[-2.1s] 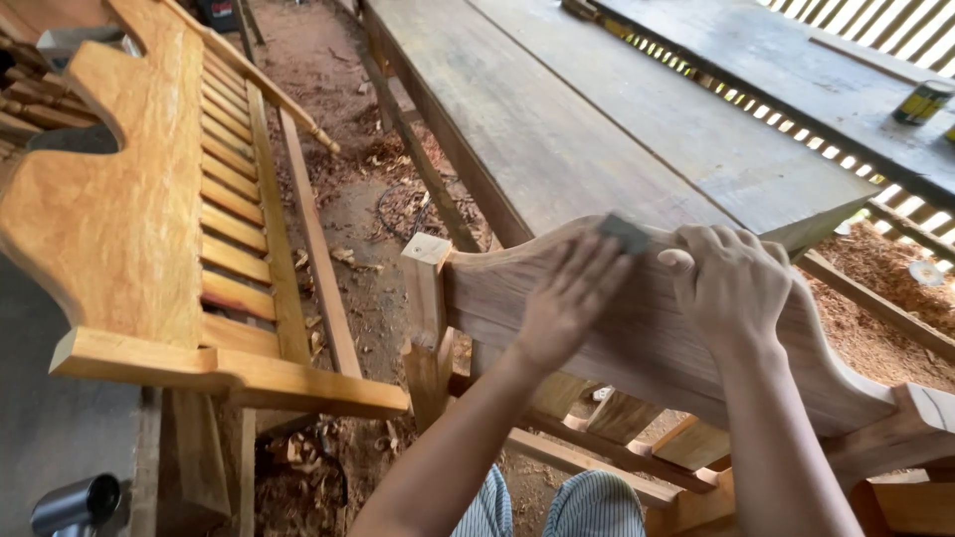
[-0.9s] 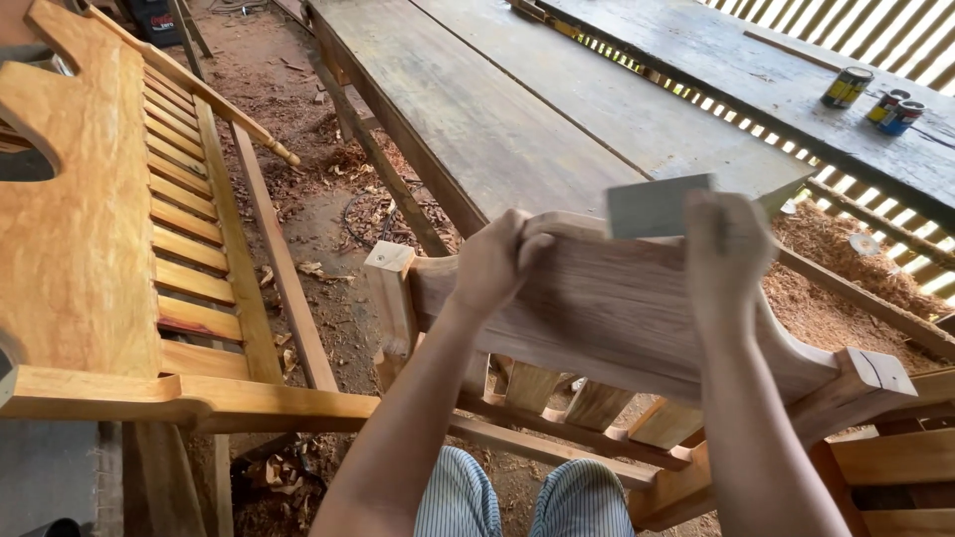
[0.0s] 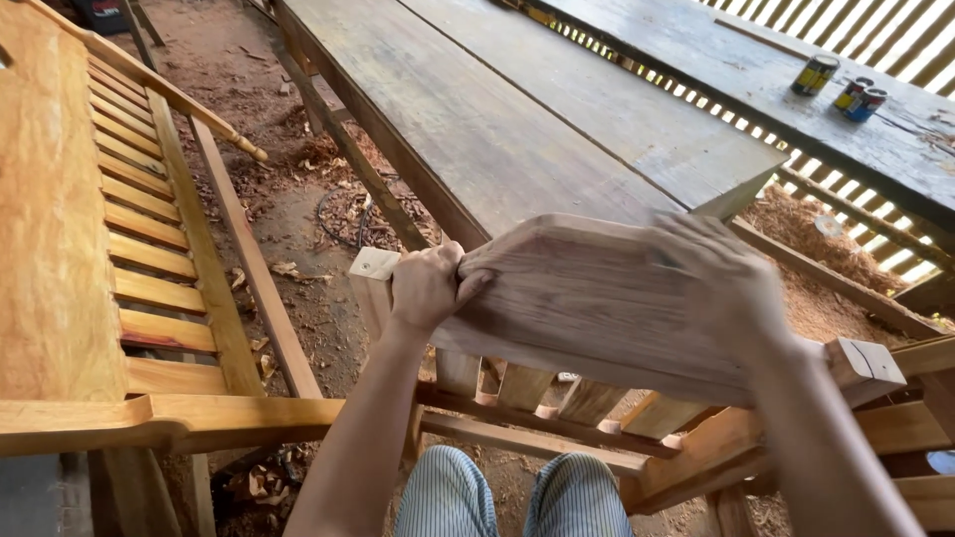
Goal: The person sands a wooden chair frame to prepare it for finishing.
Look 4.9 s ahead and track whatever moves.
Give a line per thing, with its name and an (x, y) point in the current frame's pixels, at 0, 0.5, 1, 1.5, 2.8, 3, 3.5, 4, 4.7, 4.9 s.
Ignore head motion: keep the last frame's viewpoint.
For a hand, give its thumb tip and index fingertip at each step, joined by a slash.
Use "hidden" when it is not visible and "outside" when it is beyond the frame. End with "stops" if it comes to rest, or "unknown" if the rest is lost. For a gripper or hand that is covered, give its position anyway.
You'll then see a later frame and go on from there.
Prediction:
dark grey sandpaper piece: (667, 257) (676, 260) (639, 260) (559, 231) (745, 258) (773, 283) (784, 286) (782, 273) (816, 332) (786, 276)
right hand: (682, 260)/(642, 236) (689, 269)/(648, 245) (659, 266)/(616, 242) (595, 254)/(551, 233) (760, 286)/(739, 257) (776, 316)/(768, 286) (798, 315)/(784, 286) (795, 300)/(781, 280) (823, 350)/(813, 321) (782, 295)/(778, 277)

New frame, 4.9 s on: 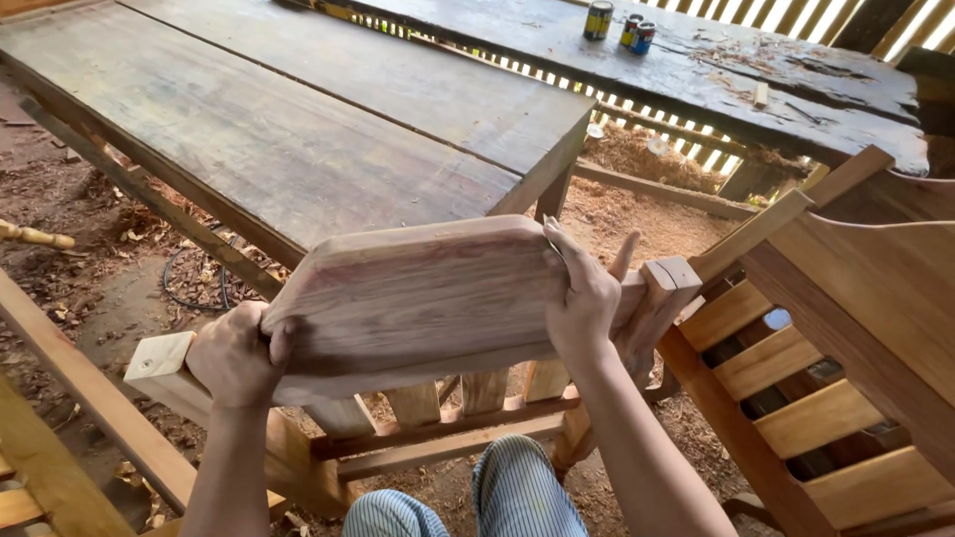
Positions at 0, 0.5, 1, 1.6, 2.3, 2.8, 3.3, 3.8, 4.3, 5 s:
dark grey sandpaper piece: (552, 237) (584, 270) (626, 280) (565, 237) (364, 241) (291, 273) (271, 291) (267, 294) (256, 309) (222, 343)
left hand: (292, 315)/(262, 318) (291, 314)/(264, 317) (295, 318)/(266, 322) (297, 307)/(265, 320) (157, 300)/(183, 329) (155, 305)/(172, 339) (158, 297)/(173, 340) (154, 292)/(174, 342) (149, 293)/(176, 339) (156, 285)/(189, 318)
right hand: (556, 255)/(546, 241) (590, 281)/(582, 268) (626, 293)/(627, 276) (572, 264)/(567, 237) (376, 266)/(346, 257) (302, 287)/(298, 292) (286, 295)/(292, 305) (280, 305)/(287, 311) (285, 303)/(289, 315) (264, 342)/(277, 355)

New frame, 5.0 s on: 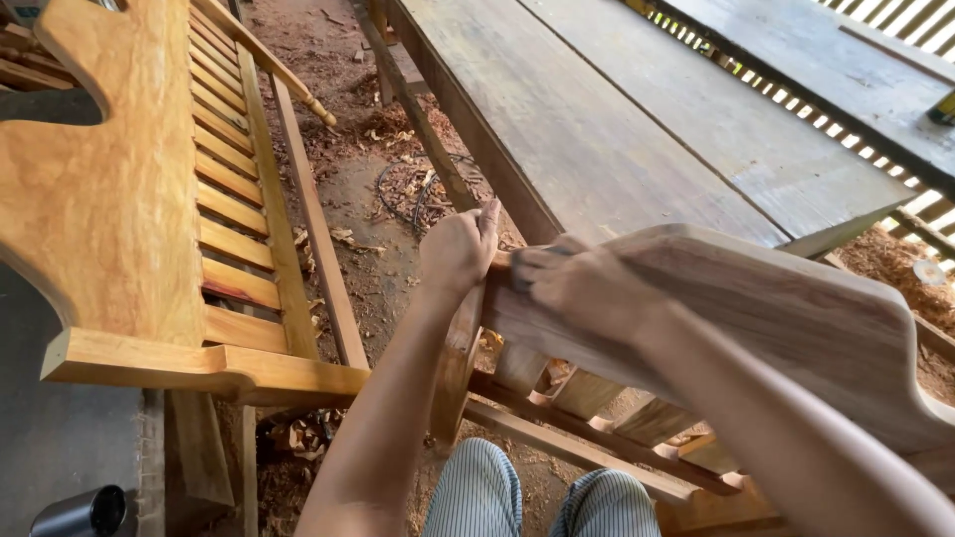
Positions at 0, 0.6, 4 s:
dark grey sandpaper piece: (521, 273) (576, 251) outside
left hand: (490, 202)/(485, 237) (485, 200)/(484, 244) (690, 321)/(697, 300)
right hand: (554, 289)/(558, 305) (590, 265)/(584, 277) outside

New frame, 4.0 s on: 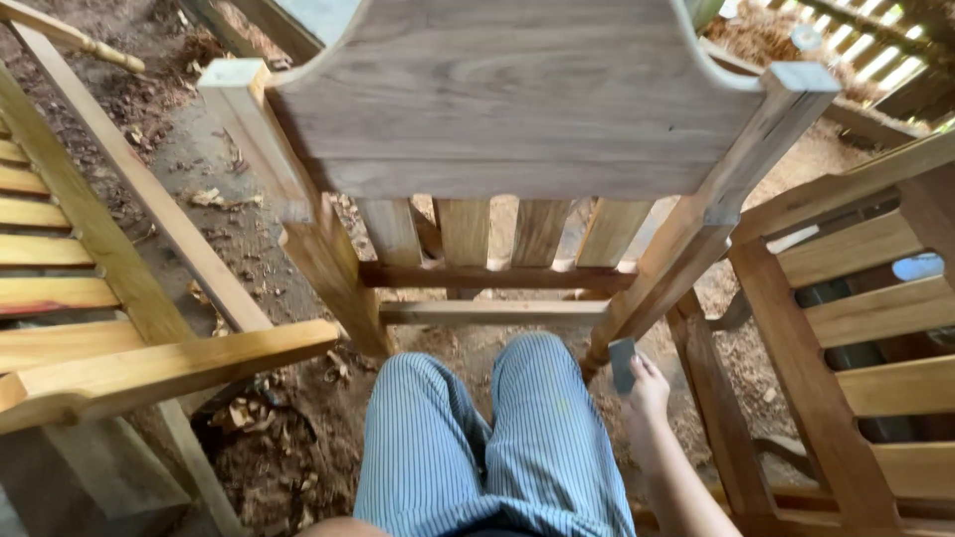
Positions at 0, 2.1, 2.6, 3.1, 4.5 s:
dark grey sandpaper piece: (622, 365) (625, 230) (623, 242) (644, 244) (648, 209)
right hand: (637, 354)/(632, 346) (613, 217)/(642, 222) (618, 226)/(644, 245) (630, 221)/(659, 230) (632, 193)/(666, 208)

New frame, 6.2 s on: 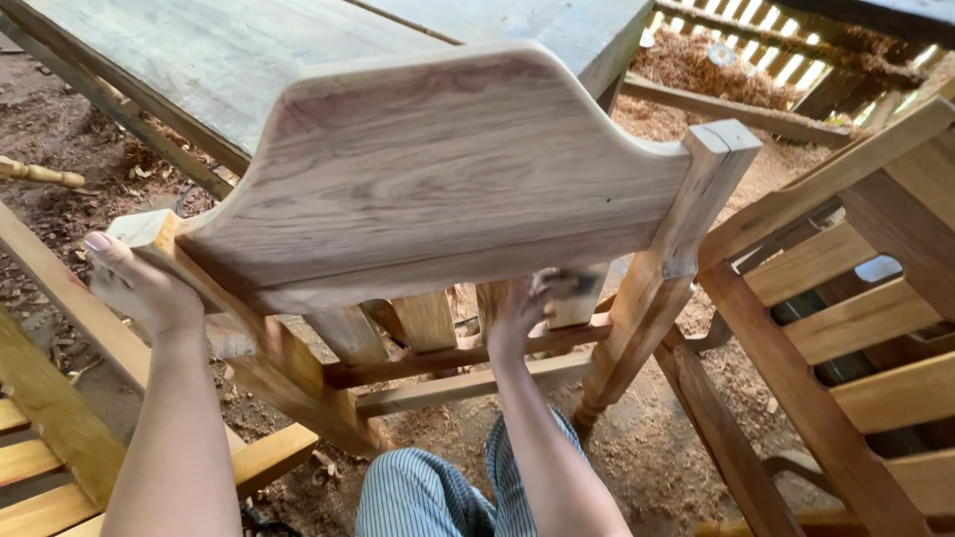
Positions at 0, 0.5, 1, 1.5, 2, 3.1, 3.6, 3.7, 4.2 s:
dark grey sandpaper piece: (571, 283) (564, 280) (577, 311) (572, 324) (588, 306) (575, 314) (578, 276) (578, 287) (555, 303)
left hand: (86, 248)/(150, 256) (98, 243)/(157, 252) (93, 248)/(151, 249) (99, 249)/(148, 249) (98, 253)/(145, 256) (99, 256)/(155, 257) (105, 253)/(157, 253) (101, 252)/(156, 250) (105, 244)/(160, 244)
right hand: (529, 278)/(573, 281) (520, 287)/(573, 278) (533, 303)/(578, 302) (549, 320)/(583, 321) (593, 284)/(601, 305) (576, 291)/(587, 301) (549, 285)/(573, 285) (534, 297)/(572, 289) (511, 339)/(545, 301)

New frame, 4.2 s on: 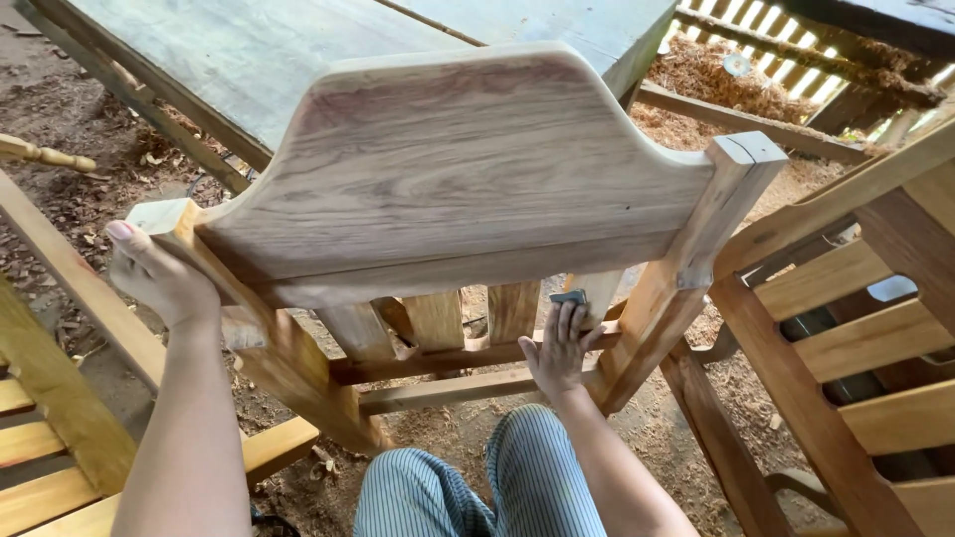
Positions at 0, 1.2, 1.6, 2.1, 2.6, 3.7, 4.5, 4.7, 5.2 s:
dark grey sandpaper piece: (570, 301) (600, 306) (601, 306) (605, 303) (609, 286) (619, 287) (606, 324) (622, 302) (629, 362)
left hand: (105, 235)/(163, 235) (84, 235)/(150, 239) (98, 228)/(165, 239) (99, 240)/(156, 227) (91, 238)/(155, 232) (86, 245)/(132, 233) (490, 371)/(482, 349) (546, 384)/(532, 345) (568, 390)/(557, 356)
right hand: (523, 337)/(560, 298) (601, 295)/(597, 289) (602, 296)/(606, 293) (609, 292)/(600, 302) (607, 292)/(609, 279) (605, 310)/(608, 272) (603, 340)/(593, 295) (617, 331)/(621, 273) (624, 373)/(628, 336)

